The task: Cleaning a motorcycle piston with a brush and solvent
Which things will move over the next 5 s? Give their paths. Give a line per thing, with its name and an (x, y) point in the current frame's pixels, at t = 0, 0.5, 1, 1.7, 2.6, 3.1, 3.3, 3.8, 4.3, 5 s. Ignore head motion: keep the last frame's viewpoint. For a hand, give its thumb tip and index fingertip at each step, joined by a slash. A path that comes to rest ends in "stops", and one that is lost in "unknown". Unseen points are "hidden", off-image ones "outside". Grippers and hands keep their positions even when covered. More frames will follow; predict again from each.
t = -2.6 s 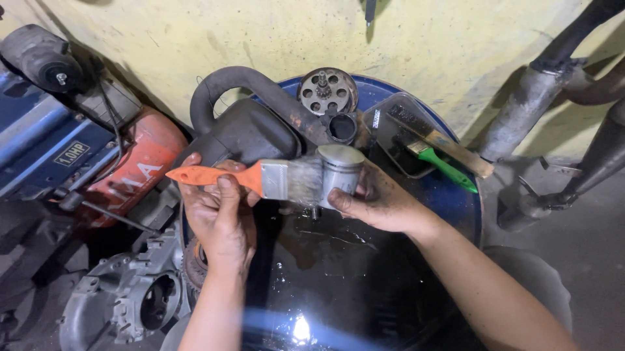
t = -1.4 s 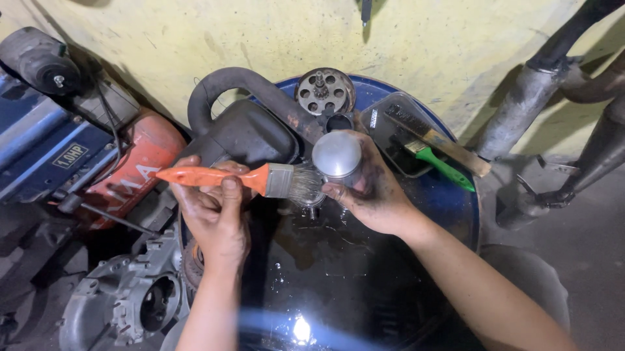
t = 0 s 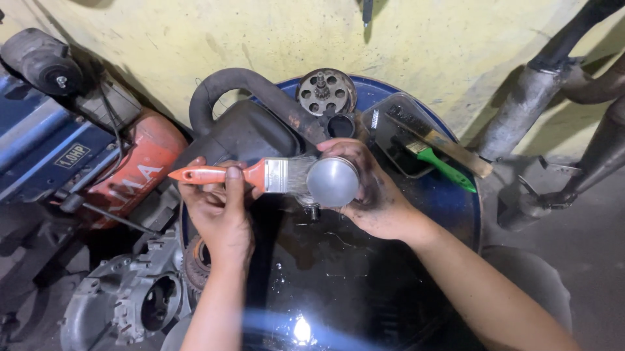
orange-handled paintbrush: (254, 175) (242, 175) (246, 175) (239, 175) (252, 179) (253, 182) (262, 184) (225, 172) (227, 171) (243, 176)
tall shiny silver piston: (332, 182) (330, 173) (337, 159) (333, 154) (326, 159) (325, 157) (330, 154) (338, 160) stops
left hand: (232, 171)/(200, 165) (216, 174)/(182, 167) (220, 174)/(189, 168) (213, 178)/(184, 167) (225, 177)/(192, 163) (229, 177)/(195, 164) (249, 178)/(210, 165) (192, 175)/(174, 170) (195, 175)/(175, 170) (212, 175)/(190, 165)
right hand: (317, 202)/(327, 152) (314, 200)/(329, 144) (317, 172)/(330, 129) (324, 179)/(338, 125) (326, 175)/(331, 130) (329, 177)/(338, 126) (331, 173)/(339, 124) (321, 188)/(331, 134) (351, 153)/(332, 129) (352, 168)/(334, 126)

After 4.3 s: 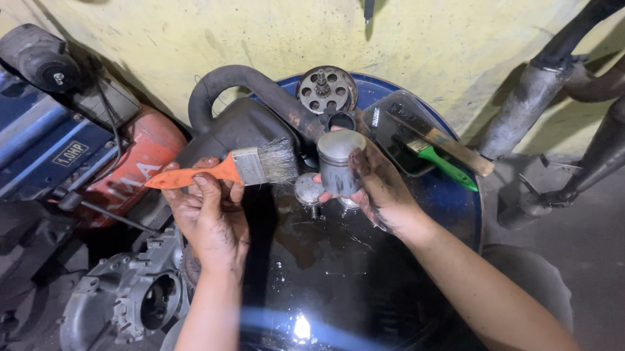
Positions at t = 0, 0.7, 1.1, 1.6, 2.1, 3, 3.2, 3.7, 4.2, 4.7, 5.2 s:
orange-handled paintbrush: (227, 170) (243, 175) (250, 176) (237, 173) (248, 194) (266, 219) (264, 216) (270, 210) (267, 210) (266, 213) (256, 213)
tall shiny silver piston: (341, 162) (340, 161) (342, 164) (328, 191) (337, 254) (342, 239) (342, 240) (344, 239) (343, 239) (343, 239) (341, 230)
left hand: (194, 175)/(175, 169) (212, 175)/(190, 164) (224, 175)/(202, 167) (214, 165)/(192, 158) (234, 180)/(208, 161) (249, 211)/(226, 193) (249, 209)/(225, 192) (260, 198)/(239, 176) (254, 200)/(231, 176) (259, 206)/(233, 182) (251, 210)/(221, 187)
right hand: (353, 152)/(333, 128) (354, 167)/(336, 124) (348, 186)/(338, 139) (331, 217)/(330, 160) (330, 283)/(334, 233) (329, 264)/(345, 221) (329, 262)/(345, 218) (330, 261)/(348, 216) (329, 262)/(347, 218) (338, 266)/(347, 218) (353, 232)/(330, 210)

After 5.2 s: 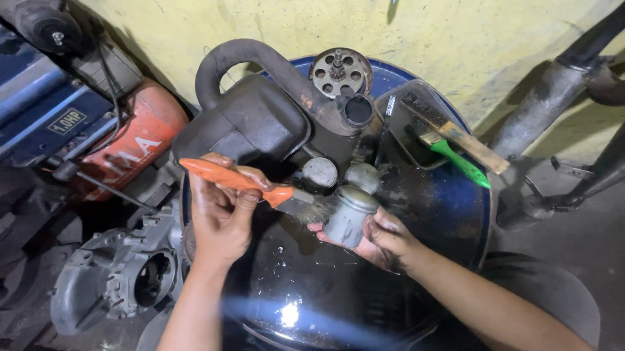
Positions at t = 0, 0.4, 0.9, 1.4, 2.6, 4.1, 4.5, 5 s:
orange-handled paintbrush: (264, 192) (270, 197) (264, 193) (271, 196) (274, 193) (273, 189) (267, 186) (275, 185)
tall shiny silver piston: (350, 216) (355, 216) (354, 218) (355, 212) (354, 213) (363, 209) stops
left hand: (259, 188)/(229, 162) (265, 190)/(239, 165) (248, 184)/(221, 156) (264, 195)/(235, 174) (268, 187)/(239, 167) (259, 180)/(231, 161) (248, 178)/(226, 164) (259, 174)/(237, 158)
right hand: (362, 219)/(339, 195) (376, 210)/(335, 192) (361, 216)/(340, 199) (365, 214)/(342, 188) (351, 239)/(348, 173) (345, 243)/(353, 184) (348, 237)/(356, 185) (353, 240)/(356, 185)

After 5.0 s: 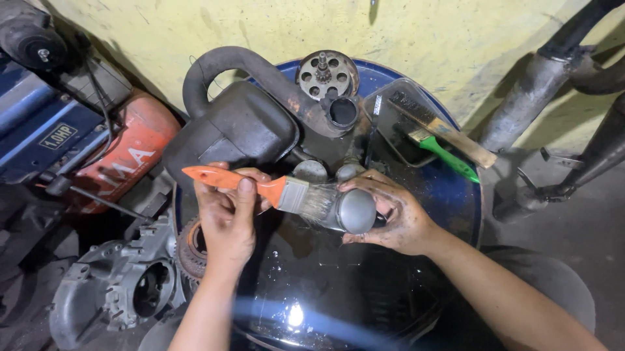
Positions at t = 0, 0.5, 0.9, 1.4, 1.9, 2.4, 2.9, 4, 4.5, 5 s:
orange-handled paintbrush: (265, 190) (263, 192) (262, 189) (245, 184) (246, 186) (248, 186) (237, 185) (209, 182) (197, 180) (227, 165)
tall shiny silver piston: (351, 211) (352, 210) (371, 190) (425, 182) (435, 193) (432, 192) (433, 187) (445, 187) stops
short dark piston with cut-outs: (310, 174) (310, 174) (310, 174) (310, 174) (310, 174) (310, 174) (310, 174) (305, 182) (305, 192) (323, 183)
left hand: (247, 180)/(226, 165) (246, 182)/(220, 165) (247, 181)/(218, 165) (223, 179)/(200, 169) (223, 182)/(198, 169) (223, 183)/(200, 169) (213, 183)/(189, 171) (181, 182)/(155, 172) (163, 180)/(140, 169) (197, 162)/(170, 151)
right hand: (345, 241)/(345, 186) (346, 242)/(349, 185) (359, 223)/(371, 168) (430, 212)/(417, 165) (453, 204)/(422, 184) (450, 200)/(419, 181) (426, 220)/(424, 172) (298, 202)/(311, 172) (279, 222)/(288, 168) (308, 214)/(308, 167)

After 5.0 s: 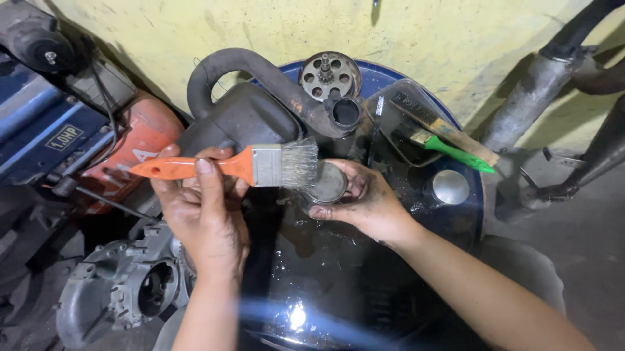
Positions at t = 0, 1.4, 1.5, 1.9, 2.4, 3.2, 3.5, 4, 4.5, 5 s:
orange-handled paintbrush: (232, 167) (239, 167) (239, 167) (238, 165) (235, 166) (231, 166) (233, 165) (231, 164) (241, 168) (277, 182)
short dark piston with cut-outs: (326, 184) (341, 193) (341, 188) (336, 182) (340, 183) (338, 180) (339, 182) (340, 182) (334, 197) (348, 200)
left hand: (203, 164)/(176, 153) (211, 158)/(186, 149) (211, 159)/(186, 148) (209, 158)/(185, 149) (205, 158)/(180, 147) (201, 159)/(175, 151) (203, 158)/(175, 149) (202, 159)/(172, 149) (212, 159)/(185, 144) (261, 168)/(235, 150)
right hand: (312, 215)/(311, 168) (344, 181)/(324, 176) (354, 167)/(329, 170) (354, 170)/(332, 162) (347, 189)/(330, 162) (327, 211)/(335, 156) (321, 214)/(332, 172) (322, 209)/(334, 160) (316, 227)/(329, 171) (323, 229)/(332, 177)

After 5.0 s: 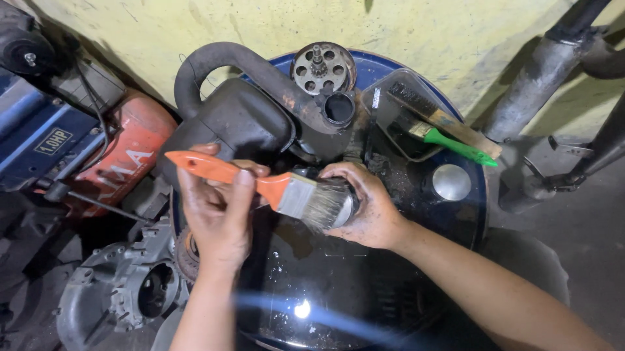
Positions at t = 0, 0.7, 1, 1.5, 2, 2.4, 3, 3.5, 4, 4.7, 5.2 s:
orange-handled paintbrush: (264, 187) (255, 174) (264, 181) (252, 177) (260, 180) (249, 172) (243, 168) (237, 169) (241, 169) (234, 167) (241, 161)
short dark piston with cut-outs: (341, 203) (337, 196) (340, 192) (339, 196) (342, 196) (339, 194) (336, 184) (334, 177) (341, 179) (331, 181) (334, 183)
left hand: (246, 173)/(217, 154) (235, 163)/(208, 161) (251, 165)/(217, 150) (234, 163)/(201, 150) (243, 165)/(210, 153) (230, 156)/(197, 149) (217, 158)/(187, 155) (207, 157)/(182, 153) (214, 157)/(190, 151) (204, 160)/(183, 152) (216, 159)/(178, 150)
right hand: (317, 232)/(325, 178) (323, 221)/(336, 167) (320, 210)/(327, 169) (321, 217)/(327, 171) (321, 219)/(332, 170) (317, 215)/(325, 164) (363, 157)/(338, 146) (320, 209)/(323, 153) (318, 209)/(324, 155) (322, 214)/(318, 155) (319, 210)/(324, 161)

